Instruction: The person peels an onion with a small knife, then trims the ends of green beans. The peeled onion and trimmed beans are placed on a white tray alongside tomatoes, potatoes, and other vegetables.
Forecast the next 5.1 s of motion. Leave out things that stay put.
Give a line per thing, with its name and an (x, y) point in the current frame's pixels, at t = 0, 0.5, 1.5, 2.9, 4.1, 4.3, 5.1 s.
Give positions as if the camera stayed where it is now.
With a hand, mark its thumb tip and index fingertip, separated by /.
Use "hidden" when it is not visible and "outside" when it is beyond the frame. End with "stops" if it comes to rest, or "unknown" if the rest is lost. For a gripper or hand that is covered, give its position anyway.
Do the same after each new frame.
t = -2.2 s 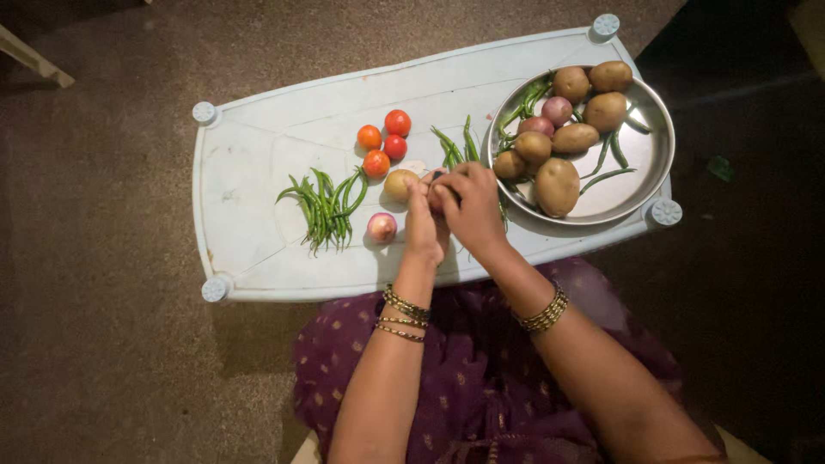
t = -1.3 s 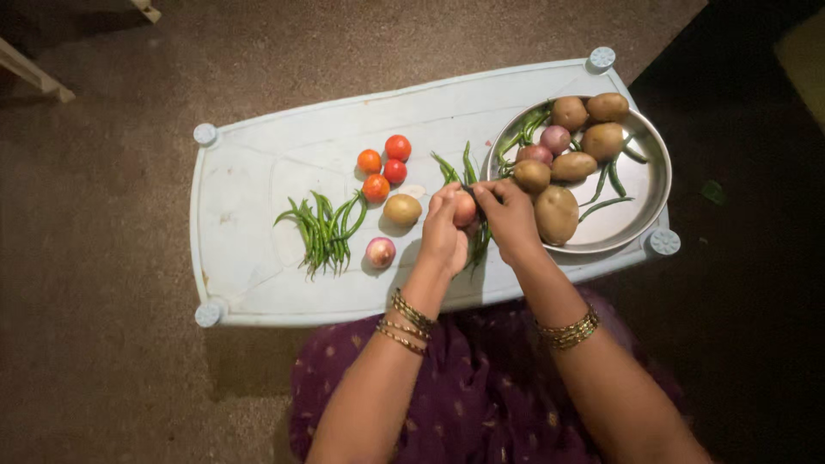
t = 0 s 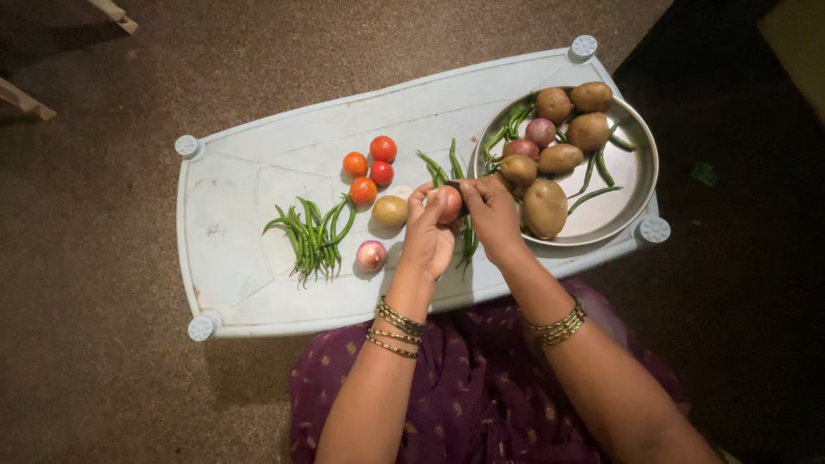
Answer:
reddish-pink onion: (443, 204) (429, 195) (431, 207) (440, 204) (435, 208) (424, 209) (433, 211)
small black cloth-like piece: (458, 188) (433, 201) (430, 197) (459, 192) (438, 186) (426, 199) (435, 198)
left hand: (438, 194)/(431, 186) (408, 183)/(431, 185) (399, 186)/(440, 177) (425, 194)/(429, 183) (418, 196)/(431, 189) (391, 188)/(428, 184) (417, 198)/(432, 198)
right hand: (465, 186)/(457, 184) (436, 217)/(435, 207) (432, 219)/(427, 205) (464, 192)/(456, 184) (439, 211)/(434, 197) (426, 227)/(418, 214) (438, 212)/(434, 201)

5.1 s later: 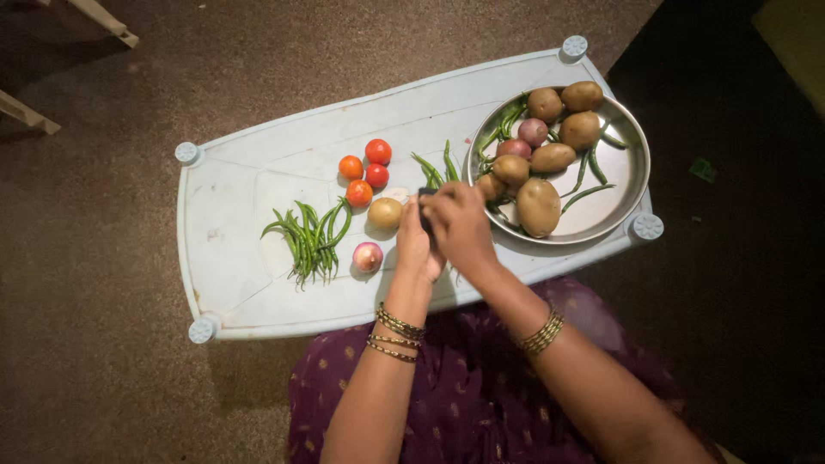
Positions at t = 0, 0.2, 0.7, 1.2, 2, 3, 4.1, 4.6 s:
small black cloth-like piece: (427, 200) (422, 208) (473, 213) (452, 196) (423, 210) (423, 211) (426, 214) (442, 199)
right hand: (431, 214)/(426, 203) (428, 222)/(426, 216) (476, 208)/(467, 198) (465, 199)/(452, 191) (431, 228)/(427, 213) (431, 222)/(428, 209) (429, 223)/(422, 207) (452, 197)/(445, 198)

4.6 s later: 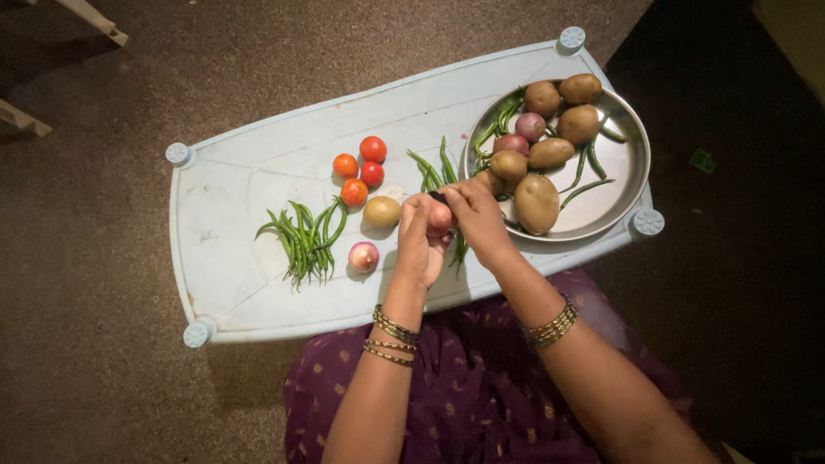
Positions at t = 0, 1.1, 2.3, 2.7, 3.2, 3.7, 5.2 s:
small black cloth-like piece: (440, 197) (445, 195) (442, 198) (415, 214) (445, 198) (414, 215) (443, 200)
left hand: (419, 199)/(427, 200) (419, 201)/(423, 195) (408, 203)/(427, 192) (387, 203)/(430, 195) (411, 200)/(429, 196) (387, 201)/(425, 196) (396, 199)/(418, 194)
right hand: (450, 195)/(442, 196) (451, 194)/(451, 191) (448, 200)/(449, 191) (421, 232)/(418, 217) (452, 197)/(450, 194) (420, 233)/(415, 218) (445, 202)/(443, 192)

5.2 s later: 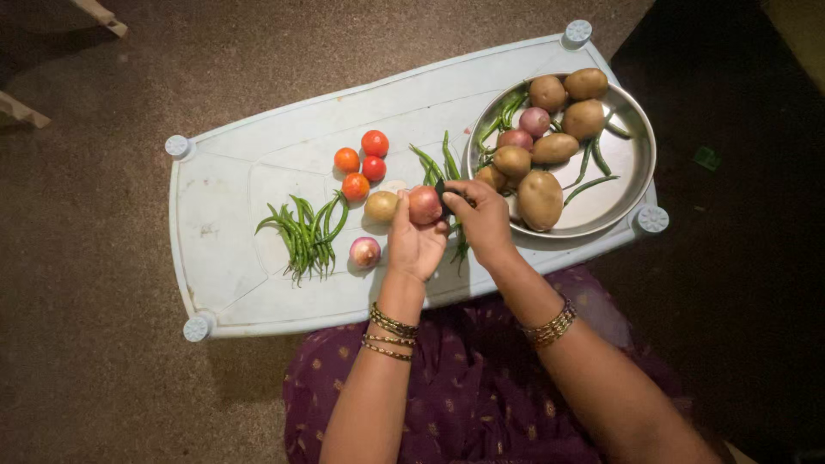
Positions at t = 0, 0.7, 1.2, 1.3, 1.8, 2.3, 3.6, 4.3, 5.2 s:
reddish-pink onion: (424, 205) (422, 213) (440, 210) (436, 209) (422, 210) (423, 208) (422, 207) (425, 214) (430, 209)
small black cloth-like piece: (445, 195) (416, 209) (446, 187) (444, 186) (418, 201) (422, 202) (418, 207) (423, 210) (435, 195)
left hand: (398, 193)/(420, 188) (391, 192)/(429, 189) (426, 198)/(426, 195) (416, 196)/(421, 197) (392, 191)/(424, 190) (406, 193)/(419, 194) stops
right hand: (447, 197)/(445, 187) (422, 225)/(420, 212) (458, 187)/(449, 185) (452, 188)/(447, 182) (430, 215)/(426, 202) (429, 215)/(427, 200) (427, 218)/(423, 205) (422, 231)/(411, 215) (445, 199)/(443, 192)

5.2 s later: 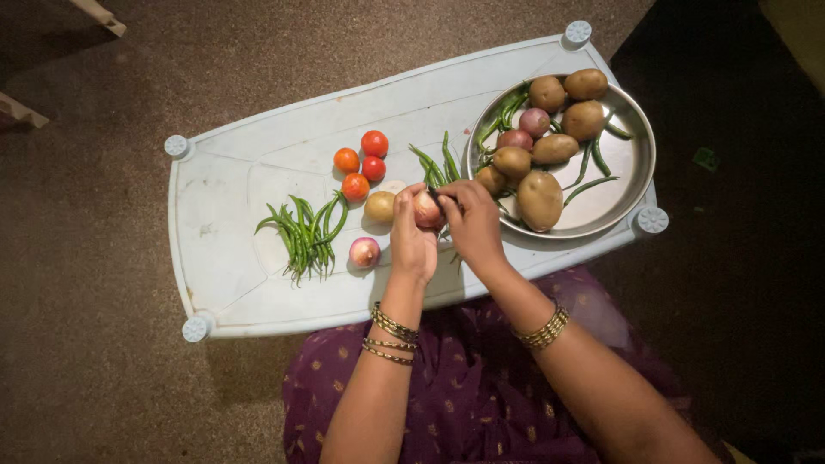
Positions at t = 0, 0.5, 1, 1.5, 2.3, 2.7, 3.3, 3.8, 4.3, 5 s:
small black cloth-like piece: (434, 195) (415, 211) (441, 191) (429, 197) (440, 188) (428, 197) (437, 193) (422, 208) (435, 198) (419, 201)
left hand: (400, 196)/(421, 186) (380, 196)/(417, 185) (382, 197)/(421, 187) (376, 196)/(413, 180) (422, 201)/(416, 194) (408, 199)/(429, 190) (416, 198)/(422, 190) (400, 191)/(417, 195) (392, 195)/(413, 190) (400, 195)/(422, 188)
right hand: (444, 199)/(442, 192) (420, 231)/(411, 214) (450, 195)/(448, 189) (428, 220)/(420, 201) (451, 191)/(438, 185) (429, 214)/(425, 203) (450, 190)/(443, 187) (423, 224)/(424, 210) (444, 204)/(445, 193) (422, 225)/(416, 210)

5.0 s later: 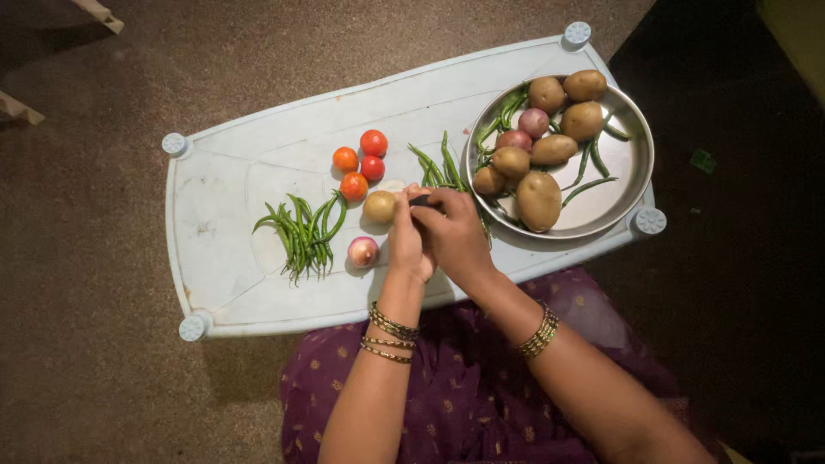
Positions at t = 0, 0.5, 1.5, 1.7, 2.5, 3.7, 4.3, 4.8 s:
small black cloth-like piece: (419, 201) (429, 197) (423, 198) (428, 202) (429, 195) (448, 190) (421, 208) (449, 191)
left hand: (399, 196)/(422, 188) (412, 195)/(422, 184) (397, 197)/(429, 190) (399, 196)/(431, 190) (394, 195)/(428, 188) (419, 195)/(424, 191) (387, 192)/(417, 188) (415, 198)/(426, 191)
right hand: (422, 225)/(415, 210) (441, 201)/(437, 191) (426, 216)/(422, 208) (438, 200)/(434, 193) (442, 198)/(437, 190) (454, 190)/(443, 186) (425, 223)/(425, 216) (452, 190)/(449, 182)

